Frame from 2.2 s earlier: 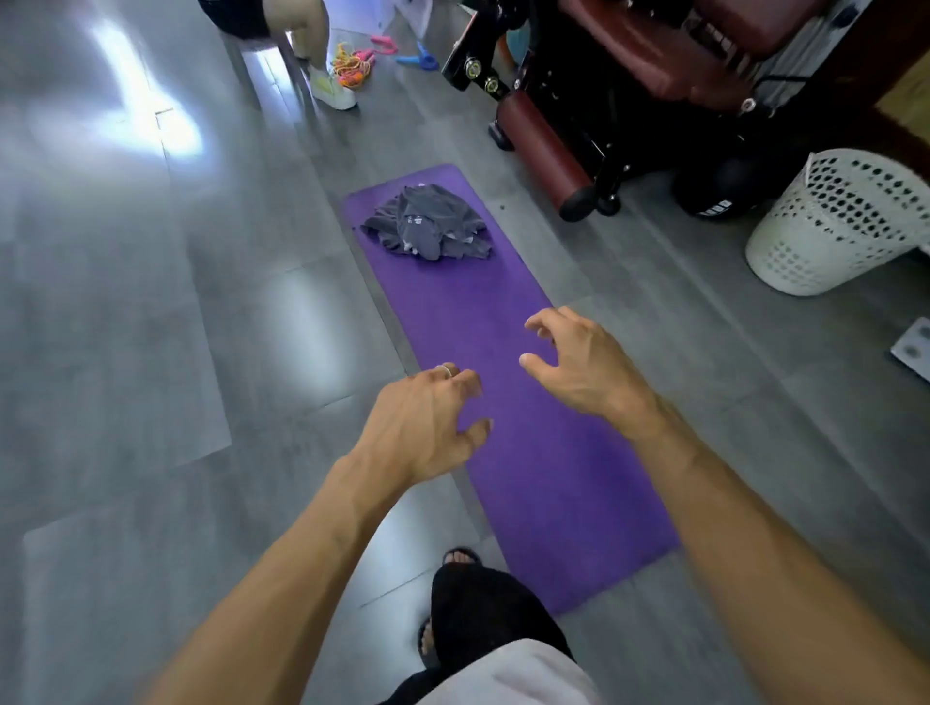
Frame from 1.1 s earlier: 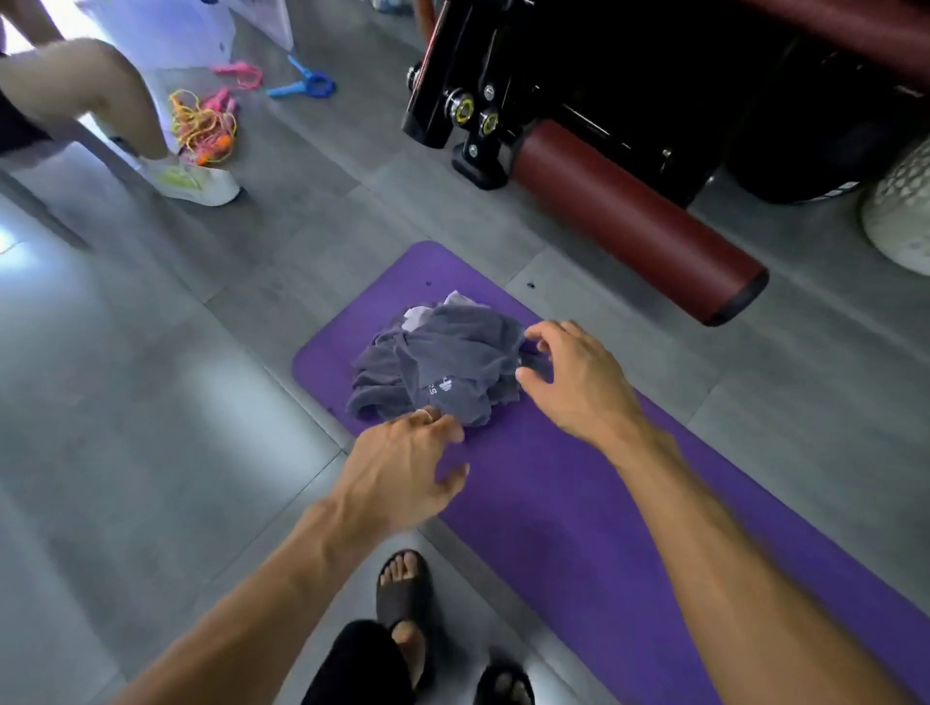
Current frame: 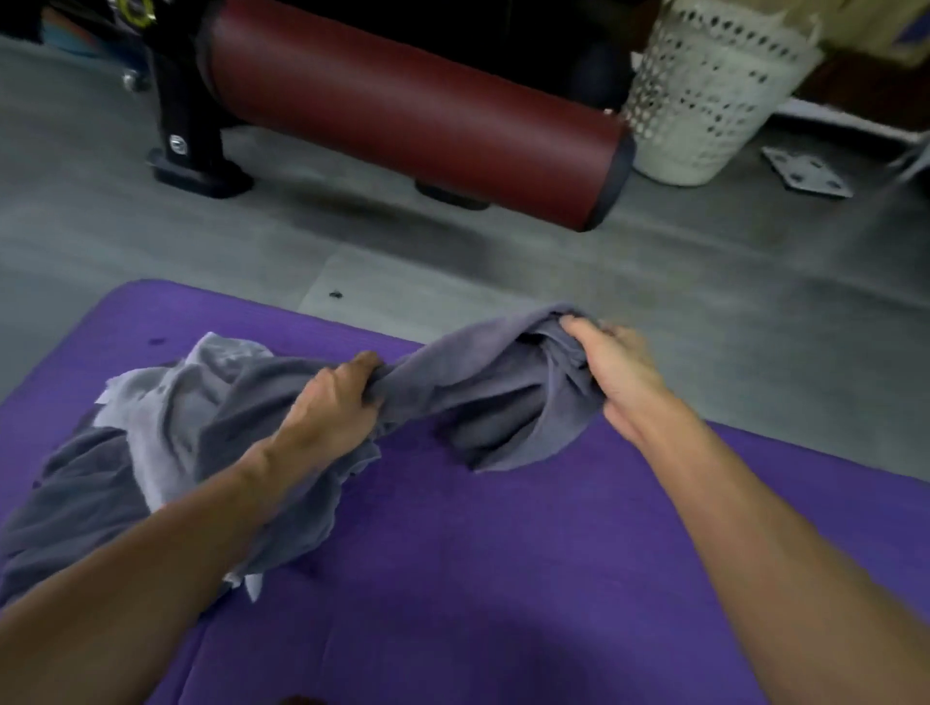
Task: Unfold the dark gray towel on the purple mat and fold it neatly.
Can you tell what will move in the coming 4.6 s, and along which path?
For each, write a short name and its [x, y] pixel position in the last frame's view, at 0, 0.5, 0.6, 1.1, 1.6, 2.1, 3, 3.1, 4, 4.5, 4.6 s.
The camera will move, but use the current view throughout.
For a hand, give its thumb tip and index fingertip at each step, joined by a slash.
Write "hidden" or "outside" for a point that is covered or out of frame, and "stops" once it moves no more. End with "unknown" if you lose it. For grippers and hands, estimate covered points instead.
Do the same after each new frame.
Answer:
dark gray towel with white logo: [389, 395] [651, 546] [702, 575] [817, 618] [816, 599] [827, 628] [812, 597] [788, 634] [809, 604] [774, 595] [766, 589]
left hand: [380, 393]/[376, 389] [743, 520]/[727, 518] [809, 576]/[793, 574] [920, 566]/[902, 553] outside/[918, 648] outside [639, 569]/[652, 536] [642, 544]/[644, 527] [625, 533]/[614, 533] [599, 627]/[558, 553] [591, 628]/[559, 544]
right hand: [556, 325]/[552, 341] [904, 538]/[889, 559] outside outside outside outside [741, 581]/[719, 564] [745, 568]/[725, 562] [666, 582]/[663, 588] [629, 531]/[618, 508] [610, 522]/[595, 483]

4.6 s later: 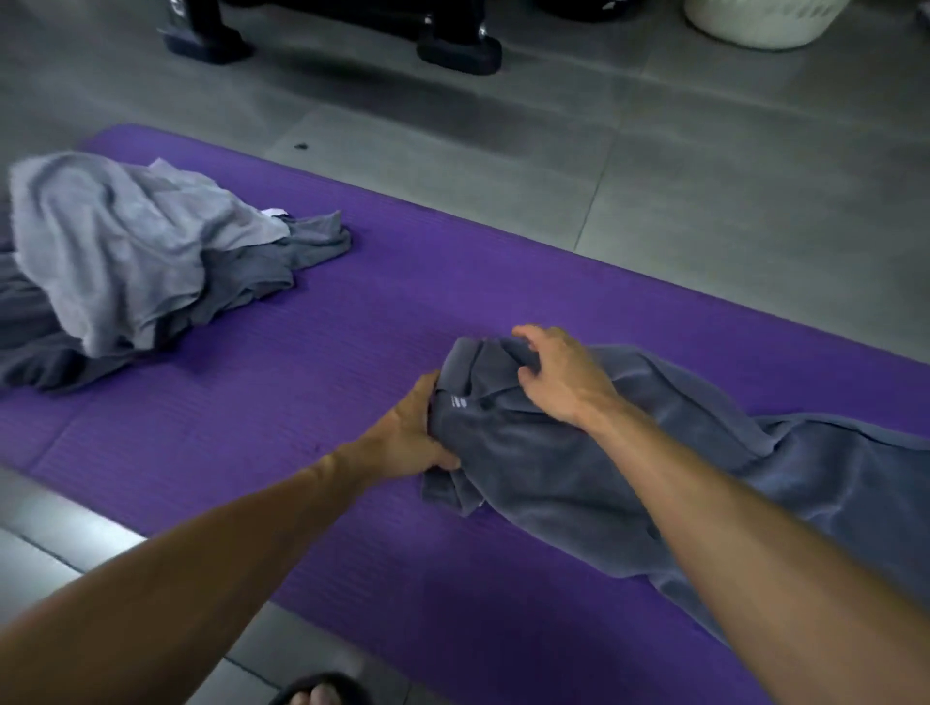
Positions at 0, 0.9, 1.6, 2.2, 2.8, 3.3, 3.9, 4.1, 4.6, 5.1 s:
dark gray towel with white logo: [734, 487] [579, 479] [552, 447] [549, 418] [535, 407] [581, 447] [600, 457] [609, 482] [602, 485] [601, 476]
left hand: [458, 469]/[452, 383] [299, 368]/[292, 390] [358, 394]/[318, 342] [357, 388]/[317, 335] [358, 391]/[318, 337] [360, 394]/[325, 340] [270, 451]/[258, 464] [227, 456]/[216, 446] [446, 592]/[453, 571] [457, 571]/[458, 543]
right hand: [521, 368]/[516, 326] [417, 260]/[415, 245] [404, 281]/[421, 279] [398, 255]/[397, 231] [408, 233]/[399, 238] [396, 313]/[398, 303] [355, 533]/[350, 526] [295, 525]/[302, 511] [528, 668]/[545, 639] [537, 620]/[551, 603]

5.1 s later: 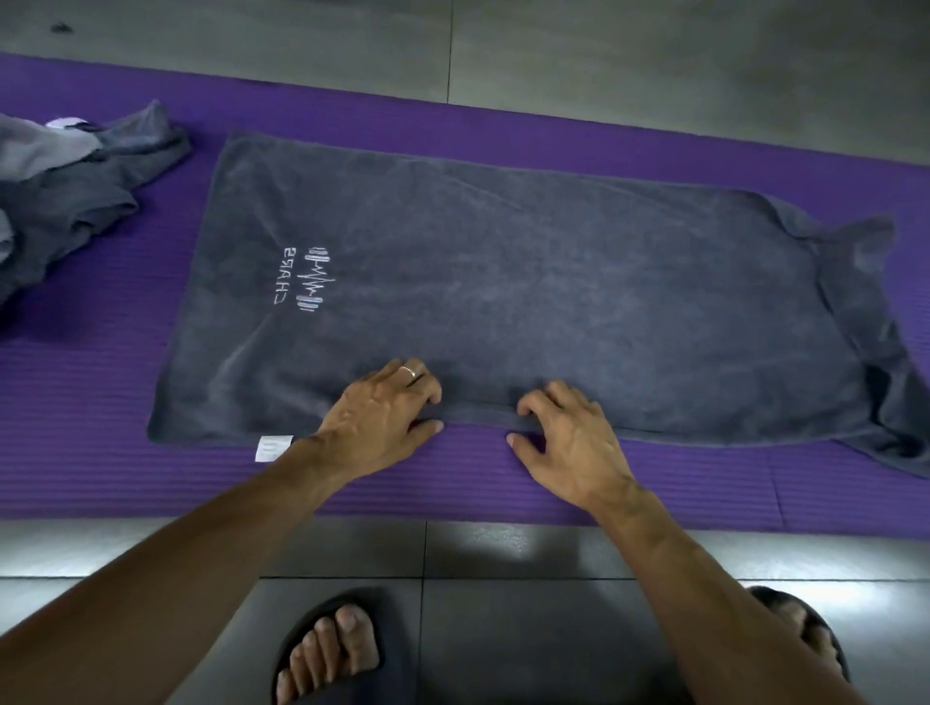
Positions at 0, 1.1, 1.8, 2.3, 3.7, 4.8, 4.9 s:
dark gray towel with white logo: [535, 302] [541, 317] [560, 312] [618, 317] [660, 296] [739, 321] [733, 326]
left hand: [435, 425]/[429, 403] [302, 474]/[318, 435] [757, 482]/[764, 447] [775, 416]/[788, 403] [827, 383]/[867, 370] [864, 208]/[880, 187] [839, 240]/[868, 220]
right hand: [515, 435]/[522, 419] [400, 455]/[400, 430] [807, 477]/[827, 441] [885, 470]/[917, 423] [876, 443]/[882, 442] [927, 342]/[925, 348] outside

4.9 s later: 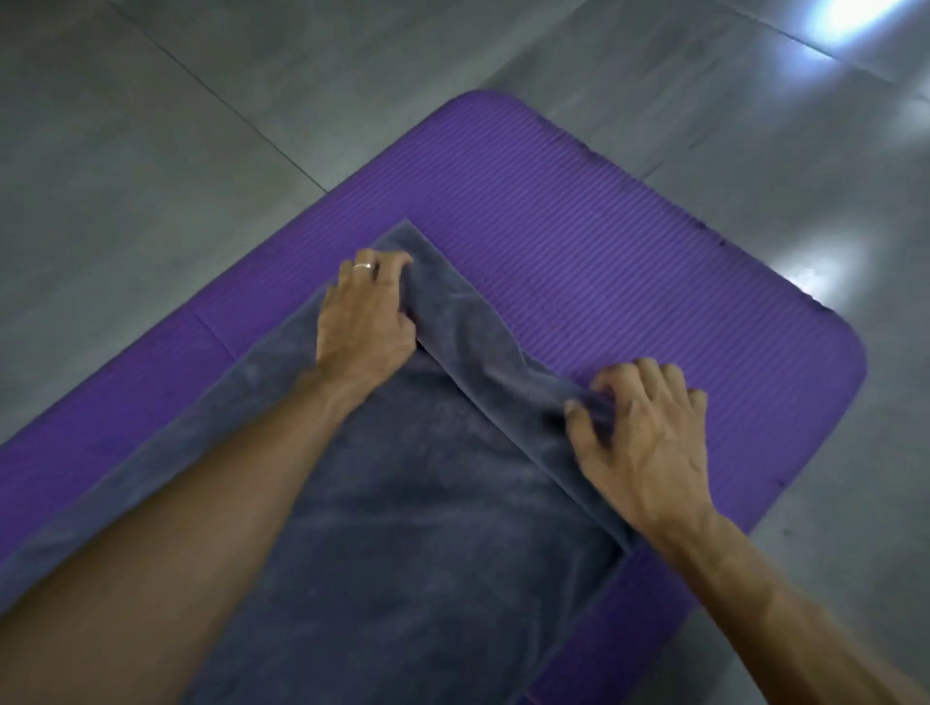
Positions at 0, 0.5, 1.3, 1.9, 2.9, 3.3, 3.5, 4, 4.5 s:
dark gray towel with white logo: [341, 567] [318, 624] [372, 555] [399, 572] outside outside outside outside outside
left hand: [396, 306]/[401, 259] [352, 302]/[357, 294] [414, 213]/[415, 178] [514, 307]/[512, 250] [301, 385]/[312, 370] [13, 624]/outside outside outside outside
right hand: [573, 401]/[598, 396] [571, 505]/[579, 514] [675, 438]/[691, 441] [581, 435]/[605, 384] [508, 569]/[533, 580] outside outside outside outside

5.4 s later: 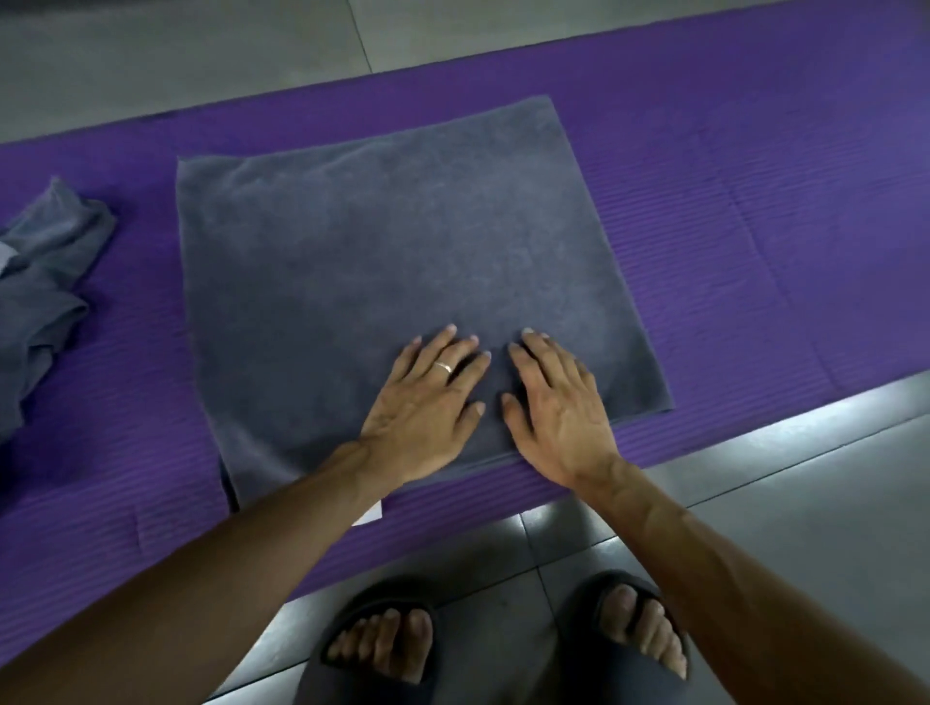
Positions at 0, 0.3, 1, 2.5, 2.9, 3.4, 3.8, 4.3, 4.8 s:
dark gray towel with white logo: [407, 291] [407, 291] [407, 291] [407, 291] [411, 305] [385, 310] [334, 324] [317, 336] [316, 322]
left hand: [477, 404]/[476, 363] [492, 413]/[483, 357] [489, 193]/[466, 148] [691, 338]/[626, 320] [582, 321]/[586, 340] [416, 341]/[415, 333] [242, 409]/[237, 430] [243, 388]/[224, 363] [307, 345]/[224, 344]
right hand: [508, 396]/[516, 357] [621, 364]/[649, 326] [544, 239]/[545, 196] [600, 203]/[570, 156] [591, 193]/[543, 161] [476, 142]/[470, 146] [226, 179]/[221, 183] [191, 262]/[160, 234] [208, 198]/[185, 162]

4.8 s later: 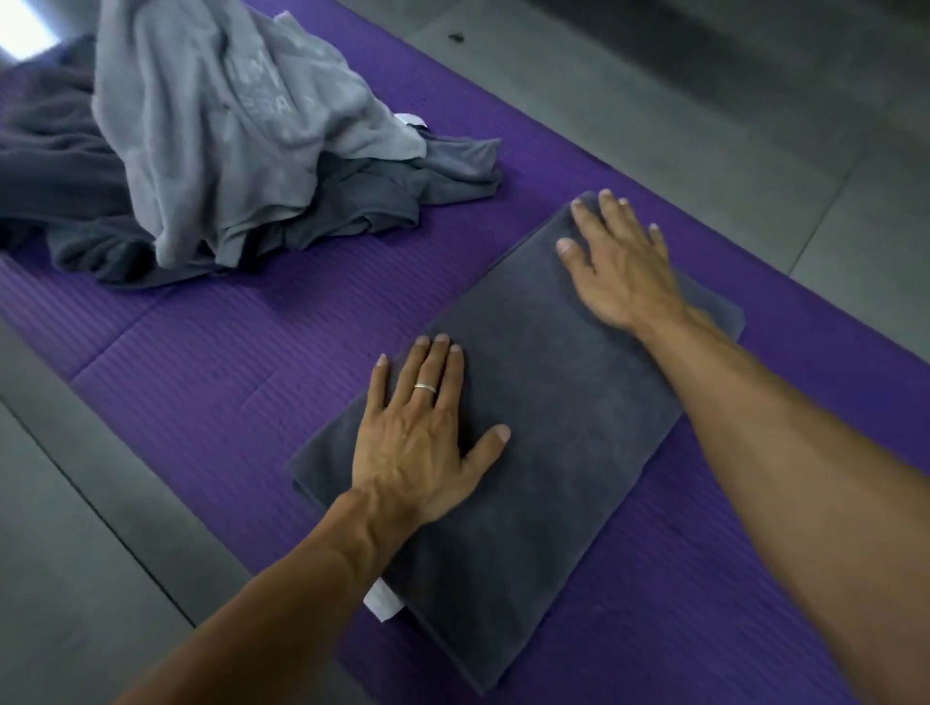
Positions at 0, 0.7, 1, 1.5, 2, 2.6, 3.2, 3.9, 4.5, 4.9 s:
dark gray towel with white logo: [526, 407] [526, 407] [526, 407] [535, 387] [627, 510] [592, 463] [597, 450] [597, 450] [608, 455] [677, 481]
left hand: [501, 417]/[452, 342] [613, 524]/[535, 398] [602, 578]/[564, 454] [532, 505]/[523, 506] [540, 514]/[537, 514] [488, 436]/[489, 418] [574, 503]/[544, 406] [489, 596]/[511, 472] [480, 526]/[463, 393] [664, 530]/[647, 492]
right hand: [565, 242]/[579, 204] [633, 418]/[626, 358] [701, 384]/[707, 335] [675, 423]/[644, 392] [767, 521]/[768, 527] [688, 393]/[682, 387] [672, 461]/[669, 394] [634, 467]/[646, 411] [519, 477]/[528, 486] [745, 511]/[732, 467]

